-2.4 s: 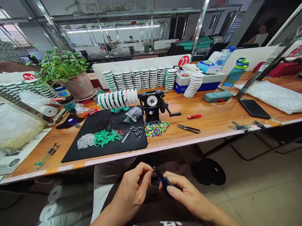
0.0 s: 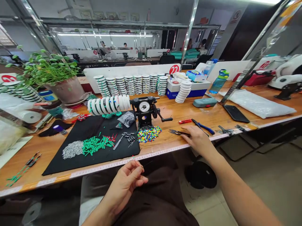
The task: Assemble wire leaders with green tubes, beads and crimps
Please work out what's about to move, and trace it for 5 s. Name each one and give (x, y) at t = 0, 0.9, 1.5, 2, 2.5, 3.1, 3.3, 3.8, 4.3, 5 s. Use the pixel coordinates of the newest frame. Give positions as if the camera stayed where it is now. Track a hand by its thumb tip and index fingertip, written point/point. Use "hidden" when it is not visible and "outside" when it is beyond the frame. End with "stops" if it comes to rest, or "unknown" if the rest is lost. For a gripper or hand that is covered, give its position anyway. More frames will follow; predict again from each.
black thread snips: (179, 132) (149, 181) (149, 180) (175, 132) stops
red lighter: (185, 121) (185, 121) (185, 121) (185, 121) (181, 120) (150, 180) (149, 180) (149, 180) (149, 180) (185, 123)
thin leader with green and red tubes: (142, 169) (144, 176) (143, 179) (143, 175) (140, 178) (146, 178) (146, 179) (147, 178) (147, 178) (143, 180)
left hand: (145, 168)/(141, 170) (147, 174)/(143, 174) (147, 174)/(144, 176) (145, 170)/(142, 171) (143, 172)/(140, 175) (151, 176)/(147, 181) (152, 176)/(148, 182) (151, 176)/(148, 182) (150, 175)/(148, 181) (146, 175)/(143, 180)
right hand: (183, 132)/(182, 129) (153, 179)/(151, 195) (153, 179)/(152, 195) (174, 135)/(175, 135) (181, 123)/(178, 123) (150, 167)/(154, 191) (149, 170)/(152, 193) (149, 171)/(151, 193) (148, 171)/(150, 191) (179, 122)/(183, 124)

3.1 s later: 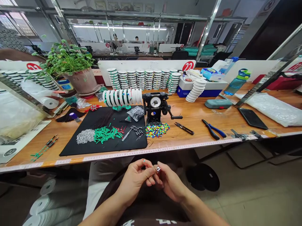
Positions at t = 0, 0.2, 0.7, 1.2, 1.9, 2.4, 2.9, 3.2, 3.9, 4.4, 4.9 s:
red lighter: (158, 170) (158, 171) (157, 170) (157, 170) (197, 120) (189, 115) stops
thin leader with green and red tubes: (153, 169) (153, 169) (154, 169) (154, 169) (150, 170) (142, 163) (149, 164) (149, 167) (153, 165) (153, 165) (150, 166)
left hand: (159, 167)/(154, 172) (160, 167)/(154, 172) (159, 167)/(154, 172) (158, 166)/(154, 171) (154, 166)/(150, 170) (151, 164)/(148, 169) (147, 165)/(149, 167) (148, 171)/(150, 171) (149, 169)/(151, 170) (147, 166)/(152, 166) (149, 169)/(151, 171)
right hand: (158, 159)/(159, 181) (156, 162)/(157, 183) (156, 163)/(156, 183) (155, 162)/(155, 181) (190, 119)/(193, 122) (149, 173)/(149, 174) (155, 166)/(149, 164) (155, 168)/(148, 171) (160, 163)/(155, 166) (154, 166)/(155, 169) (152, 166)/(153, 169)

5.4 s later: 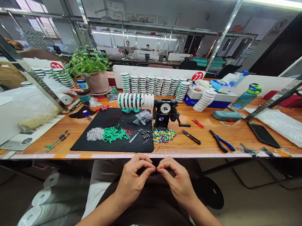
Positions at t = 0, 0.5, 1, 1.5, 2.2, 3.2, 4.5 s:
thin leader with green and red tubes: (157, 169) (156, 167) (154, 169) (153, 169) (147, 166) (146, 155) (142, 96)
left hand: (154, 168)/(156, 171) (153, 170)/(154, 174) (152, 169)/(154, 172) (152, 167)/(150, 174) (143, 164)/(143, 170) (143, 158)/(143, 162) (142, 98)/(141, 101)
right hand: (159, 168)/(159, 173) (158, 166)/(157, 168) (156, 168)/(156, 172) (156, 170)/(156, 173) (150, 140)/(149, 141) (150, 153)/(150, 156) (144, 94)/(145, 96)

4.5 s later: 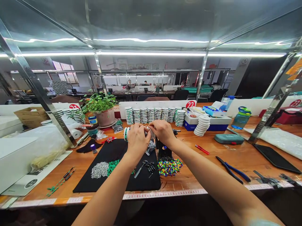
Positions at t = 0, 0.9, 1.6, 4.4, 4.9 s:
left hand: (148, 130)/(147, 132) (148, 130)/(147, 129) (153, 127)/(149, 128) (156, 198)/(159, 205) (136, 147)/(136, 150)

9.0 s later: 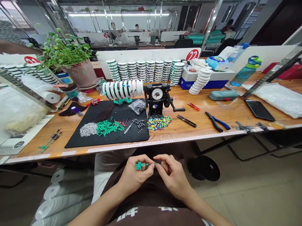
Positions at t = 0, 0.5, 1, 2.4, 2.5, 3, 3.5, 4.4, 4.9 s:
bunch of green beads on wire: (140, 166) (123, 160) (146, 159) (149, 161) (150, 162) (141, 163) (135, 163) (115, 160) (135, 174)
left hand: (154, 164)/(153, 169) (144, 159)/(140, 166) (152, 161)/(149, 161) (155, 162)/(151, 167) (157, 163)/(151, 168) (154, 162)/(150, 168) (151, 162)/(148, 167) (135, 159)/(131, 165) (148, 173)/(149, 175)
right hand: (157, 164)/(153, 160) (181, 159)/(181, 161) (159, 163)/(157, 166) (156, 164)/(153, 164) (154, 165)/(151, 166) (155, 160)/(153, 164) (162, 163)/(158, 165) (180, 163)/(178, 164) (154, 175)/(149, 171)

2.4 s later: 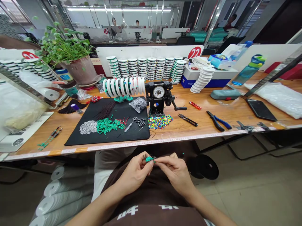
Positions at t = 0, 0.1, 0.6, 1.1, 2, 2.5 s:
bunch of green beads on wire: (150, 159) (150, 160) (142, 161) (135, 161) (116, 159) (136, 172)
left hand: (156, 160)/(151, 166) (157, 162)/(152, 167) (155, 161)/(150, 166) (152, 160)/(148, 165) (136, 158)/(131, 164) (148, 171)/(149, 174)
right hand: (156, 163)/(153, 162) (154, 163)/(152, 164) (156, 159)/(154, 162) (162, 161)/(159, 163) (180, 162)/(179, 163) (155, 173)/(150, 170)

